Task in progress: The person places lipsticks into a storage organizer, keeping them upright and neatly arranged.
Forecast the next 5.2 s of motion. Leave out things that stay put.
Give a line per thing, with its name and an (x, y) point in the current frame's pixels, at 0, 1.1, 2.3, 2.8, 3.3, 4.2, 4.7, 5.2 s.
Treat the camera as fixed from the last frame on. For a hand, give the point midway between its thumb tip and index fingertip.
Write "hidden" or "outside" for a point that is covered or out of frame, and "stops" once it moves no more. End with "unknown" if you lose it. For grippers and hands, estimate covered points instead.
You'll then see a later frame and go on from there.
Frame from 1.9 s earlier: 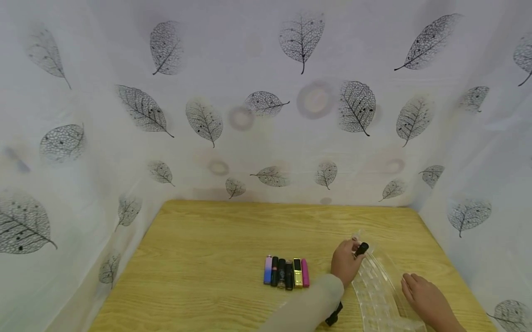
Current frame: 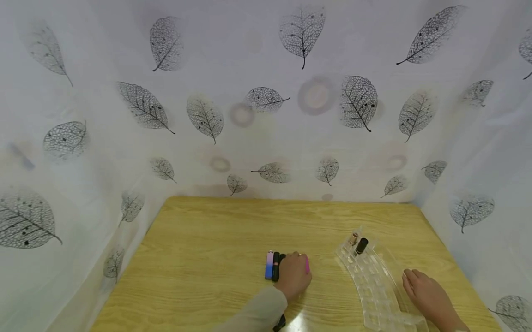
magenta lipstick: (308, 266) hidden hidden (321, 258) (329, 246) (346, 233) (366, 248) (369, 252)
left hand: (306, 273) (317, 272) (319, 262) (320, 262) (332, 249) (350, 234) (370, 249) (372, 254)

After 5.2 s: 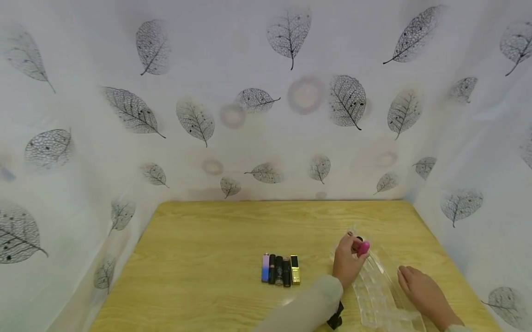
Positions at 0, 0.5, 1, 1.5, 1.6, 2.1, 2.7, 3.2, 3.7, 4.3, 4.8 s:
square gold and black lipstick: (295, 269) (295, 269) (295, 269) (295, 269) (295, 269) (295, 269) hidden hidden (300, 259) (307, 262) (309, 262)
left hand: (367, 251) (365, 248) (365, 254) (363, 253) (362, 253) (350, 258) (318, 261) (296, 264) (301, 269) (303, 269) (308, 267)

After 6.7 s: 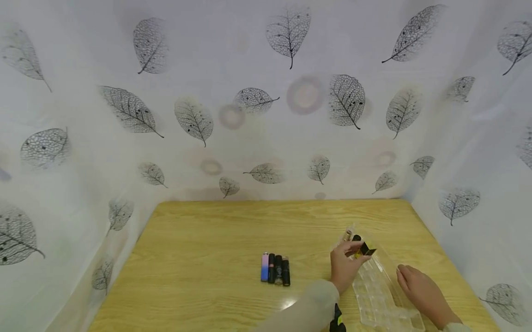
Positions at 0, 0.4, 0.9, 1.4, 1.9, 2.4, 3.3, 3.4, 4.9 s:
left hand: (369, 250) (373, 257) (374, 259) (372, 257) (373, 256) (370, 256) (359, 264) (357, 263) (294, 275)
right hand: (399, 278) (398, 278) (396, 275) (397, 274) (396, 275) (395, 268) (397, 280) stops

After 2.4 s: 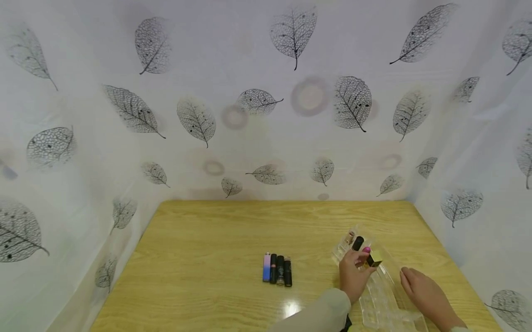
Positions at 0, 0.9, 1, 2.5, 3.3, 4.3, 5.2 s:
black lipstick with rose-gold end: (288, 272) (288, 272) (288, 272) (288, 272) hidden hidden (306, 276)
left hand: (375, 262) (363, 270) (361, 269) (296, 280) (295, 277) (302, 277) (304, 277)
right hand: (400, 275) (402, 288) stops

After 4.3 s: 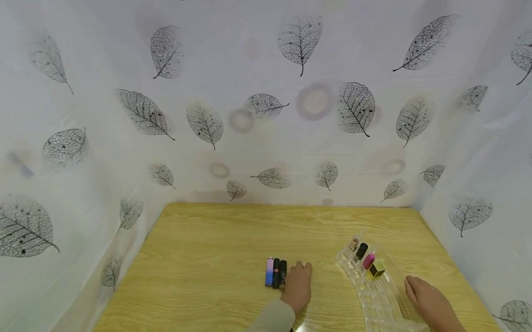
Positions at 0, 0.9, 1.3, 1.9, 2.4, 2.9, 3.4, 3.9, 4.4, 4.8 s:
black lipstick with rose-gold end: hidden (311, 273) (315, 270) (319, 252) (331, 254) (371, 267) (387, 280) (386, 282) stops
left hand: (306, 279) (308, 279) (314, 275) (322, 256) (333, 256) (374, 271) (389, 283) (388, 285) stops

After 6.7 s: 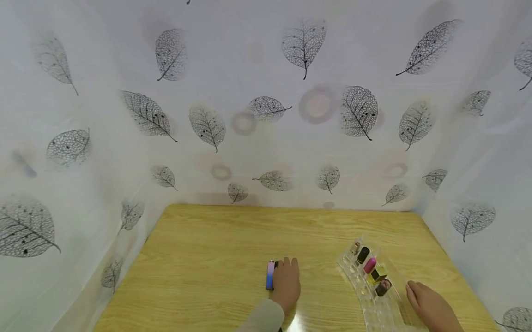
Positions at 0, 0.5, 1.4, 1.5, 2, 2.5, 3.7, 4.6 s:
black patterned lipstick: hidden hidden (292, 266) (293, 267) (297, 269) (299, 268) (302, 258) (301, 257)
left hand: (294, 271) (289, 273) (288, 272) (289, 272) (294, 275) (300, 271) (305, 261) (304, 260)
right hand: (405, 293) (407, 295) (407, 295) (407, 295) (409, 295) (409, 295) (405, 290) (352, 257)

